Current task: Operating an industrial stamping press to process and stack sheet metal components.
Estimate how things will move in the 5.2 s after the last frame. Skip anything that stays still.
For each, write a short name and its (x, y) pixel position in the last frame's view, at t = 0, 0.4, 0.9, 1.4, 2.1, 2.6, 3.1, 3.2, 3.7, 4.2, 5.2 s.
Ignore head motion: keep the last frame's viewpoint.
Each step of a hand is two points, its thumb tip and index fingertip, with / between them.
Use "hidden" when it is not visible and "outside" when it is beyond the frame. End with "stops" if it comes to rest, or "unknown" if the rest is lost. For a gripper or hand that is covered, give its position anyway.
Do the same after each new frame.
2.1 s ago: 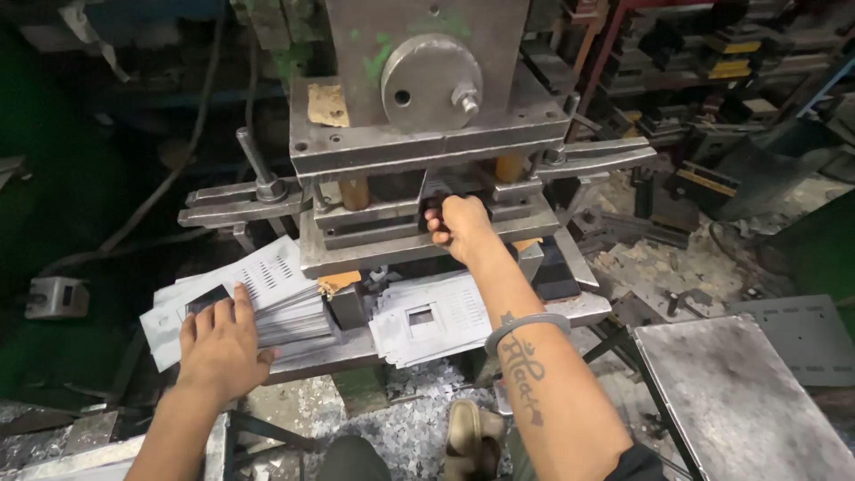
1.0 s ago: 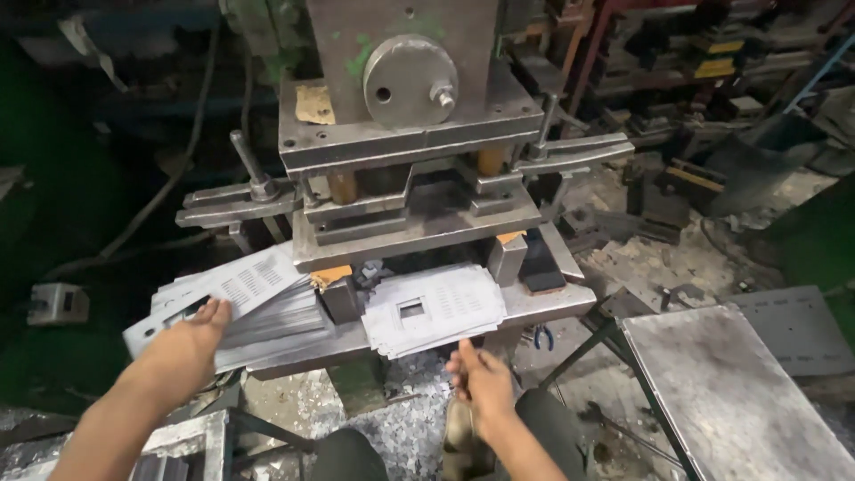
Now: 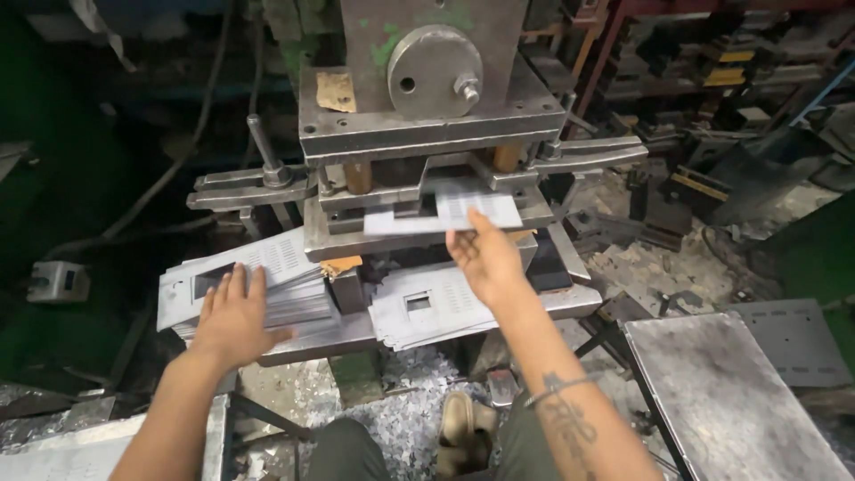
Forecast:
slotted sheet metal plate: (444, 214) (454, 190) (450, 181) (449, 181) (453, 182) (438, 275) (431, 300) stops
slotted sheet metal plate: (240, 274) (240, 274) (240, 274) (240, 274) (240, 274) (236, 279) (187, 237) (171, 253) (288, 297) (404, 295) (438, 204)
left hand: (296, 331)/(256, 263) (291, 346)/(252, 268) (294, 343)/(253, 267) (288, 335)/(254, 267) (281, 325)/(256, 267) (237, 317)/(253, 275) (147, 285)/(149, 268) (154, 288)/(159, 277) (274, 335)/(289, 312) (373, 348)/(393, 310) (296, 329)/(264, 260)
right hand: (473, 213)/(469, 217) (439, 211)/(427, 215) (441, 200)/(432, 200) (443, 201)/(432, 199) (445, 196)/(432, 194) (473, 305)/(470, 315) (440, 358)/(434, 374) (436, 365)/(431, 381) (396, 358)/(378, 361) (431, 316)/(417, 313) (445, 212)/(444, 217)

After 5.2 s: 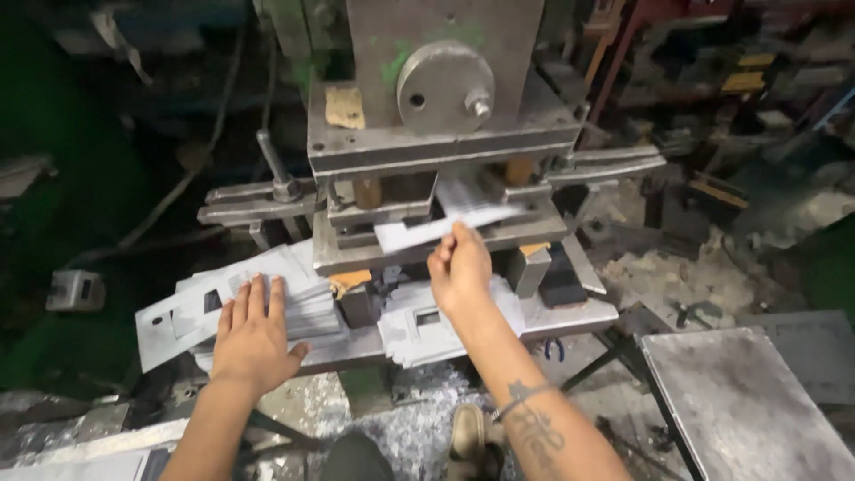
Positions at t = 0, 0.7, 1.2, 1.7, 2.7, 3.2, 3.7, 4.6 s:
slotted sheet metal plate: (448, 220) (458, 192) (461, 195) (461, 193) (452, 318) stops
slotted sheet metal plate: (224, 299) (224, 299) (224, 299) (224, 299) (368, 324) (421, 245) (458, 208) (458, 199)
left hand: (304, 347)/(272, 277) (305, 349)/(269, 280) (301, 344)/(270, 279) (297, 345)/(270, 279) (375, 372)/(393, 320) (294, 355)/(248, 282) stops
right hand: (455, 228)/(454, 233) (458, 210)/(451, 207) (451, 210)/(447, 214) (460, 206)/(450, 206) (430, 333)/(411, 335) (506, 234)/(494, 238) (498, 242)/(493, 239) (450, 220)/(443, 219)

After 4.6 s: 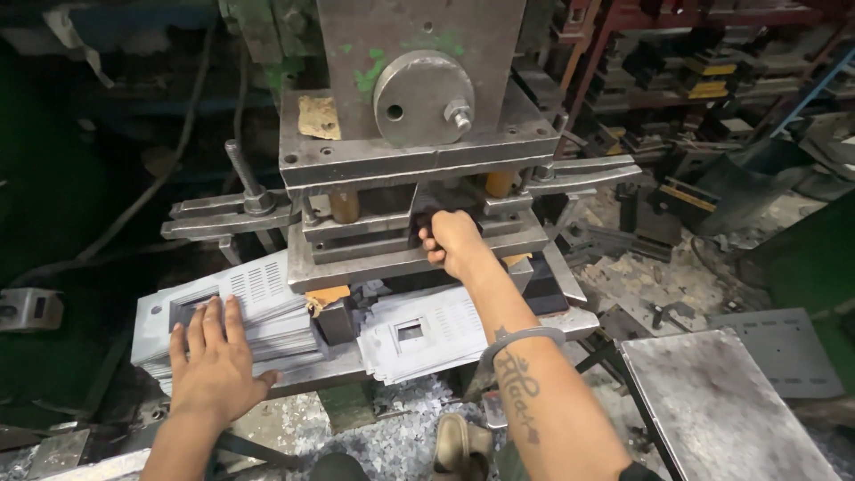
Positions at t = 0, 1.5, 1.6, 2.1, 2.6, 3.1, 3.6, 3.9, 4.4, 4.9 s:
slotted sheet metal plate: (441, 203) (444, 200) (447, 197) (447, 200) (436, 269) (438, 333) stops
slotted sheet metal plate: (216, 303) (216, 303) (216, 303) (223, 306) (204, 354) (179, 290) (211, 374) (356, 359) (446, 212) (443, 198)
left hand: (277, 373)/(224, 296) (212, 357)/(234, 280) (214, 357)/(234, 280) (221, 362)/(232, 290) (186, 386)/(218, 328) (145, 339)/(149, 311) (192, 407)/(226, 349) (347, 406)/(360, 358) (261, 367)/(205, 302) (262, 367)/(206, 305)
right hand: (434, 224)/(427, 224) (429, 205)/(424, 223) (429, 205)/(424, 221) (436, 220)/(424, 221) (466, 293)/(462, 309) (453, 375)/(438, 393) (433, 414)/(417, 424) (389, 368)/(377, 367) (460, 254)/(449, 258) (436, 220)/(425, 222)

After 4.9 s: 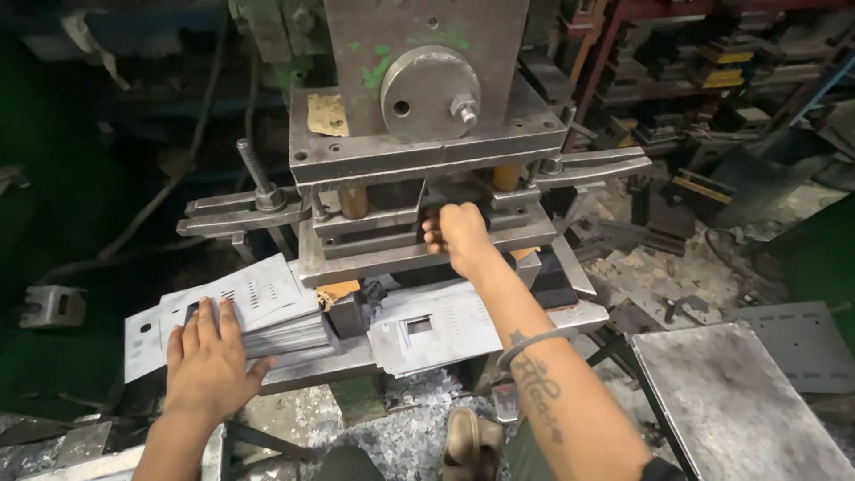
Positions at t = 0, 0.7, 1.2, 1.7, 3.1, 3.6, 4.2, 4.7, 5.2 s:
slotted sheet metal plate: (452, 195) (455, 198) (453, 202) (443, 224) (437, 330) stops
slotted sheet metal plate: (218, 306) (218, 306) (218, 306) (218, 306) (218, 306) (454, 197) (450, 197) (452, 196) (454, 205)
left hand: (272, 361)/(218, 299) (264, 359)/(224, 300) (259, 354)/(222, 299) (251, 352)/(218, 302) unknown
right hand: (444, 217)/(433, 219) (444, 218)/(435, 219) (446, 221)/(436, 219) (454, 233)/(445, 240) (474, 244)/(462, 252) (445, 214)/(432, 212) (443, 220)/(433, 221) (443, 208)/(433, 221) (448, 222)/(437, 222)

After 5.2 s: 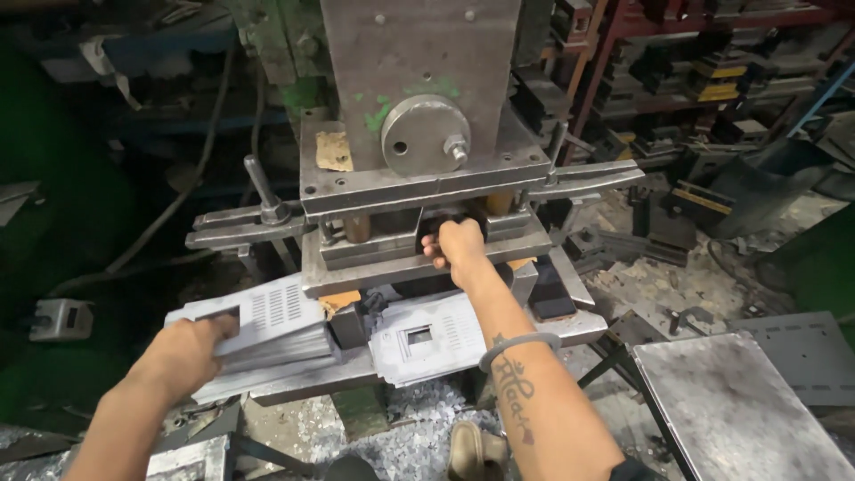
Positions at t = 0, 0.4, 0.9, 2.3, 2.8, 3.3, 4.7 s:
slotted sheet metal plate: (450, 214) (447, 221) (436, 331) (436, 331) (436, 331) (436, 331) hidden
slotted sheet metal plate: (243, 315) (243, 323) (237, 322) (445, 217) (449, 205) (448, 206) (431, 294)
left hand: (211, 361)/(230, 328) (217, 372)/(232, 335) (211, 373)/(213, 340) (298, 392)/(237, 313) (302, 392)/(238, 313) (298, 392)/(239, 312) (237, 365)/(225, 318)
right hand: (444, 230)/(434, 231) (445, 237)/(442, 242) (467, 361)/(460, 376) (471, 236)/(464, 239) (441, 228)/(431, 231) (445, 230)/(435, 230) (473, 315)/(467, 325)

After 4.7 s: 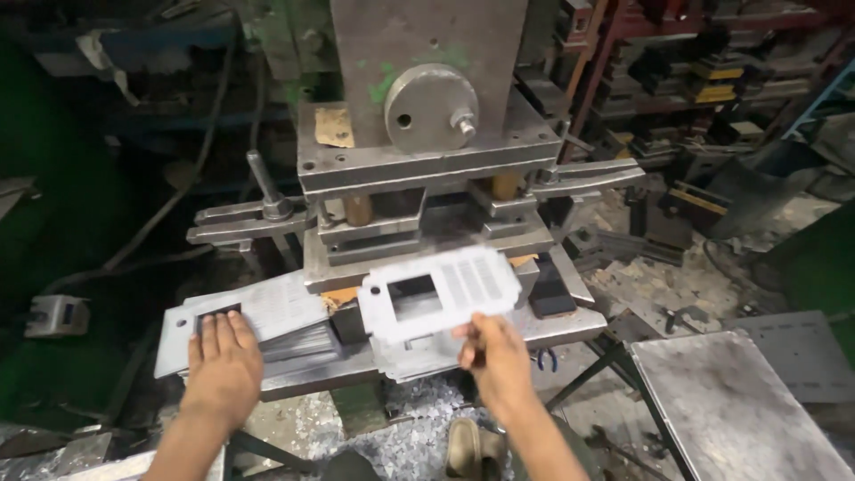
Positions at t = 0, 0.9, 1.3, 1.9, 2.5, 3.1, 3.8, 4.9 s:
slotted sheet metal plate: (438, 291) (444, 330) (444, 330) (444, 330) (444, 330) (444, 330) (444, 330) hidden
slotted sheet metal plate: (240, 318) (234, 332) (328, 363) (454, 207) (455, 204) (455, 203) (455, 207) (453, 334)
slotted sheet metal plate: hidden hidden (233, 322) (233, 322) (233, 322) (233, 322) (233, 322) (365, 363)
left hand: (240, 361)/(228, 314) (199, 392)/(215, 357) (298, 406)/(317, 371) (282, 375)/(246, 309) (280, 375)/(243, 308) (279, 371)/(244, 309) (273, 358)/(244, 314) (353, 424)/(365, 363)
right hand: (478, 313)/(472, 323) (441, 410)/(432, 426) (384, 394)/(364, 391) (467, 253)/(454, 255) (454, 223)/(443, 224) (452, 226)/(442, 228) (453, 224)/(442, 221) (407, 371)/(396, 373)

